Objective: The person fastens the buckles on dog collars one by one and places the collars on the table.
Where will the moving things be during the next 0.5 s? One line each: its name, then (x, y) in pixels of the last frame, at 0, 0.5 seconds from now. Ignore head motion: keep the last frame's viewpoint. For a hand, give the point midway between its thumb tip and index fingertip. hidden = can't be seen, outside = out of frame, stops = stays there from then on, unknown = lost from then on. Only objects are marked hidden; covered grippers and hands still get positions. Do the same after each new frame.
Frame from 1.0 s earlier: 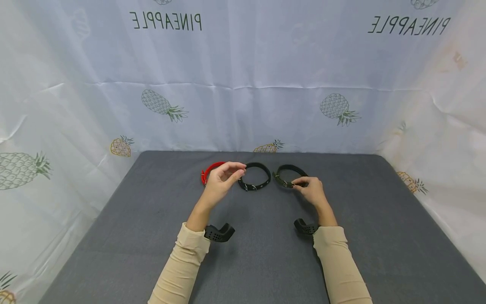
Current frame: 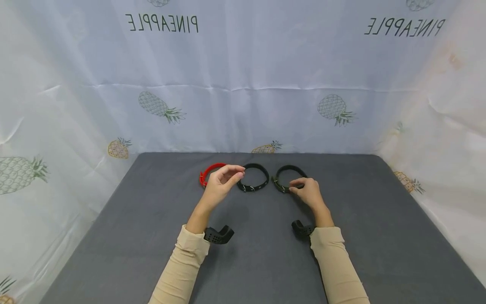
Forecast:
left hand: (243, 174) (225, 160)
right hand: (293, 186) (291, 154)

